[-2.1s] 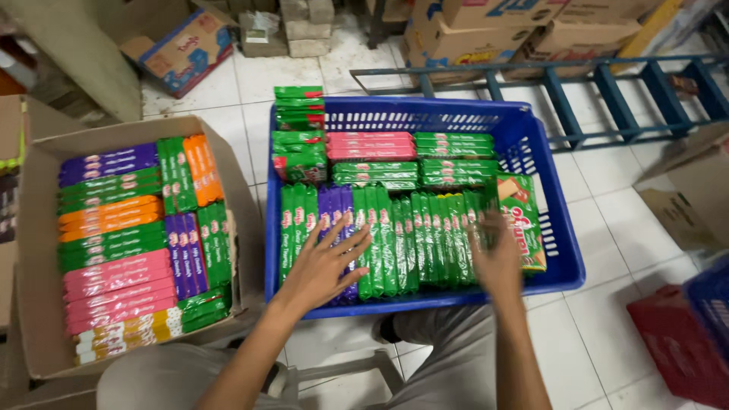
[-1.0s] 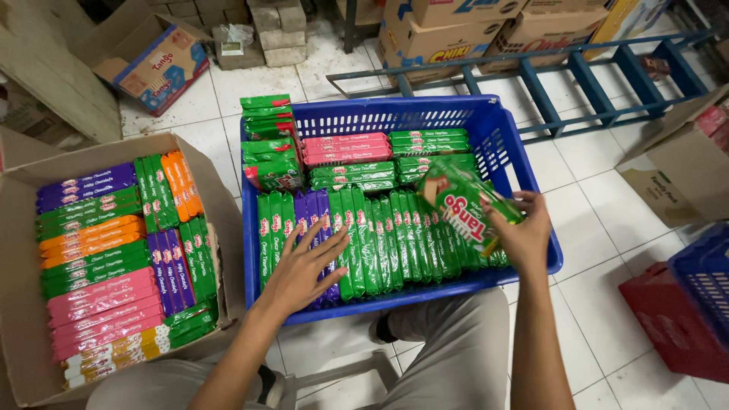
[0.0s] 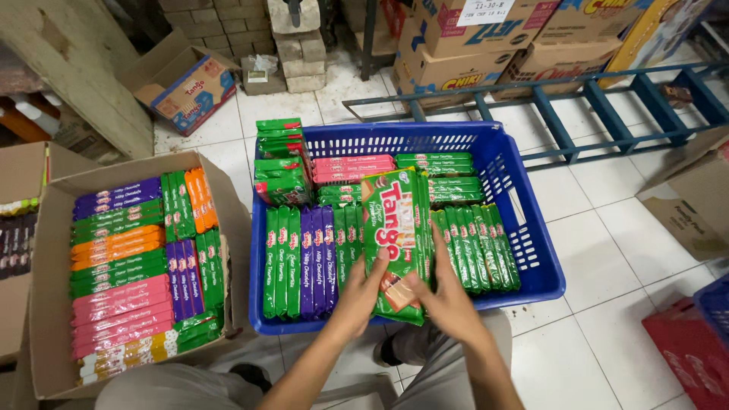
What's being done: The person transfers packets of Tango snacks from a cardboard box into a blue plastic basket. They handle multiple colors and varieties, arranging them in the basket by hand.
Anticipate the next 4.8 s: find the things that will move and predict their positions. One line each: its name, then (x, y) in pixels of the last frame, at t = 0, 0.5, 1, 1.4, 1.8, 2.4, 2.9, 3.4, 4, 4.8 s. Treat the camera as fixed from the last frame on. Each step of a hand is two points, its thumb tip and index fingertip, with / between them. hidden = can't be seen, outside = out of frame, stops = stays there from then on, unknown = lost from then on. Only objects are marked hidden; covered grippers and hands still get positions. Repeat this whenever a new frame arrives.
bunch of green Tango packets: (396, 241) (409, 236) (382, 247) (378, 252) hidden hidden hidden hidden hidden hidden
bunch of green Tango packets: (198, 330) (198, 330) (198, 330) (198, 330) (198, 330) (198, 330) (217, 327) (220, 325) (174, 332) (274, 304)
left hand: (383, 252)/(394, 250) (372, 275)/(365, 239) (364, 267)/(364, 239) (362, 271)/(361, 237) (335, 269)/(328, 231) (202, 311)/(185, 297) (236, 310)/(209, 312) (247, 318)/(207, 305) (200, 315)/(152, 311) (188, 312)/(211, 286)
right hand: (410, 268)/(431, 223) (400, 261)/(438, 223) (364, 272)/(395, 236) (356, 246)/(372, 209) (353, 262)/(351, 225) (355, 259)/(358, 220) (348, 258)/(351, 220) (343, 260)/(349, 221) (346, 261)/(352, 224) (377, 270)/(359, 231)

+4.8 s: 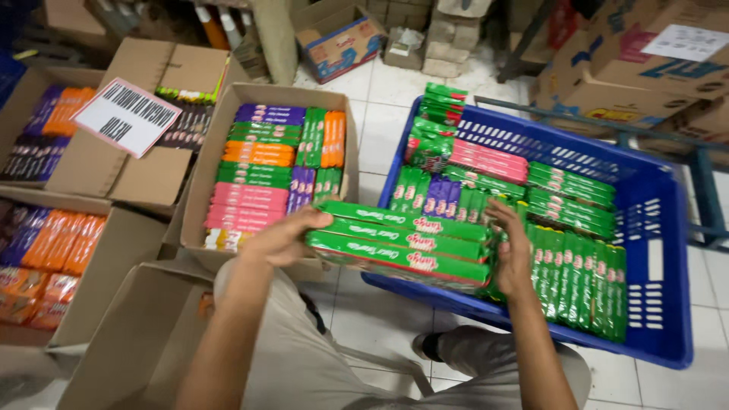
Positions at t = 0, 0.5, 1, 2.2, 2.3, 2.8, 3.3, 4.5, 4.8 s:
bunch of green Tango packets: (401, 245) (484, 221) (467, 215) (460, 220) stops
bunch of yellow and white Tango packets: (228, 240) (228, 240) (228, 240) (228, 240) (228, 240) (228, 240) (241, 244) (245, 217) (315, 255)
left hand: (333, 221)/(346, 210) (432, 214)/(441, 244) (445, 243)/(431, 223) (322, 224)/(313, 217) (283, 223)/(273, 217) (290, 242)/(297, 236) (291, 252)/(300, 245) (240, 199)/(246, 206) (267, 213)/(275, 218)
right hand: (507, 254)/(490, 215) (529, 231)/(526, 232) (503, 227)/(513, 211) (518, 223)/(532, 215) (523, 222)/(531, 215) (553, 229)/(542, 220) (546, 226)/(539, 221) unknown

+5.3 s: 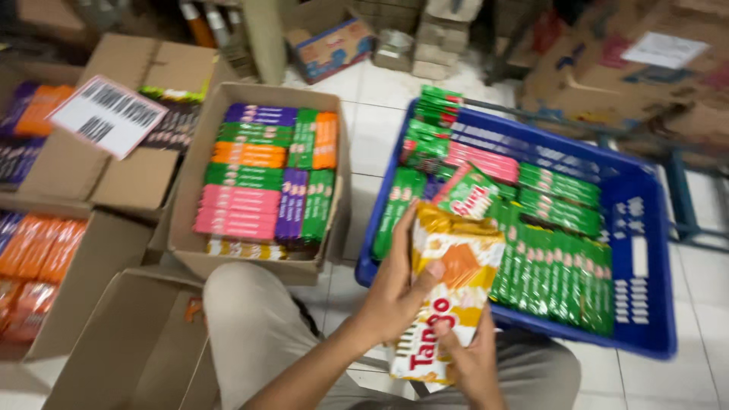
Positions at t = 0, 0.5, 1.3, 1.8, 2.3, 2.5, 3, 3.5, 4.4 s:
bunch of yellow and white Tango packets: (444, 290) (519, 243) (483, 240) stops
bunch of purple Tango packets: (292, 204) (292, 204) (292, 204) (292, 204) (285, 197) (287, 199) (288, 200) (261, 209) (489, 333)
left hand: (431, 271)/(418, 218) (444, 284)/(437, 242) (319, 231)/(308, 218) (298, 240)/(300, 214) (296, 246)/(292, 221) (293, 250)/(282, 226) (306, 245)/(276, 224) (265, 216)/(227, 204) (463, 288)/(461, 268)
right hand: (442, 330)/(463, 296) (522, 240)/(522, 247) (503, 266)/(508, 253) (555, 277)/(534, 263) (556, 276)/(535, 259) (551, 272)/(528, 257) (544, 271)/(526, 263) (539, 274)/(523, 264) (513, 385)/(480, 308)

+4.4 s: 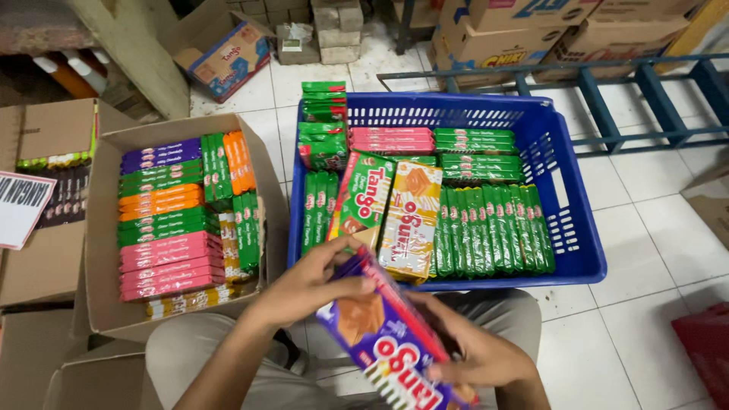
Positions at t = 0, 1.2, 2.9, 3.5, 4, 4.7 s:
bunch of purple Tango packets: (393, 339) (457, 222) (476, 209) stops
bunch of green Tango packets: (247, 230) (247, 230) (248, 218) (208, 233) (465, 313) (553, 211)
left hand: (370, 294)/(373, 269) (312, 267)/(314, 253) (273, 246)/(250, 223) (204, 262)/(168, 232) (400, 364)/(432, 327) (347, 292)/(338, 243)
right hand: (433, 381)/(400, 303) (468, 235)/(462, 239) (542, 220)/(543, 200) (534, 207)/(525, 207) (521, 289)/(522, 263) (567, 231)/(569, 211)

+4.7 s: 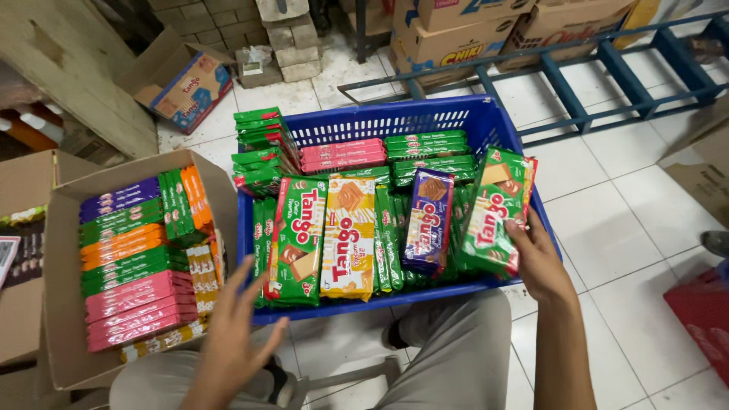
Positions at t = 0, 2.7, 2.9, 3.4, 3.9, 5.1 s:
bunch of green Tango packets: (497, 212) (471, 196) stops
bunch of green Tango packets: (175, 205) (151, 228) (134, 256) (283, 296) (453, 260) hidden
left hand: (288, 327)/(268, 280) (162, 244)/(140, 236) (129, 274)/(110, 264) (158, 356)/(209, 295) (386, 354)/(364, 288) (215, 225)/(205, 212)
right hand: (510, 231)/(515, 209) (509, 212)/(516, 211) (500, 216)/(506, 211) (411, 335)/(400, 270) (455, 277)/(461, 253) unknown

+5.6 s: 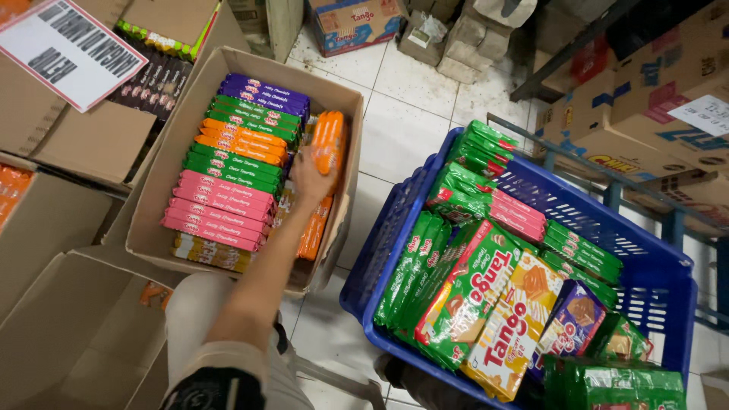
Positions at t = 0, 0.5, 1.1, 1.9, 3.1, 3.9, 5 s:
bunch of yellow and white Tango packets: (514, 326) (514, 326) (514, 326) (519, 327) (686, 408) (576, 209) (555, 203)
bunch of green Tango packets: hidden (620, 399) (621, 404) (637, 402) stops
bunch of orange Tango packets: (327, 146) (329, 223) (412, 263) (425, 258) stops
left hand: (336, 174)/(312, 154) (287, 257)/(284, 249) (382, 296)/(381, 277) (393, 351)/(375, 310) outside/(626, 334) (481, 357)/(487, 300) (485, 353)/(484, 297)

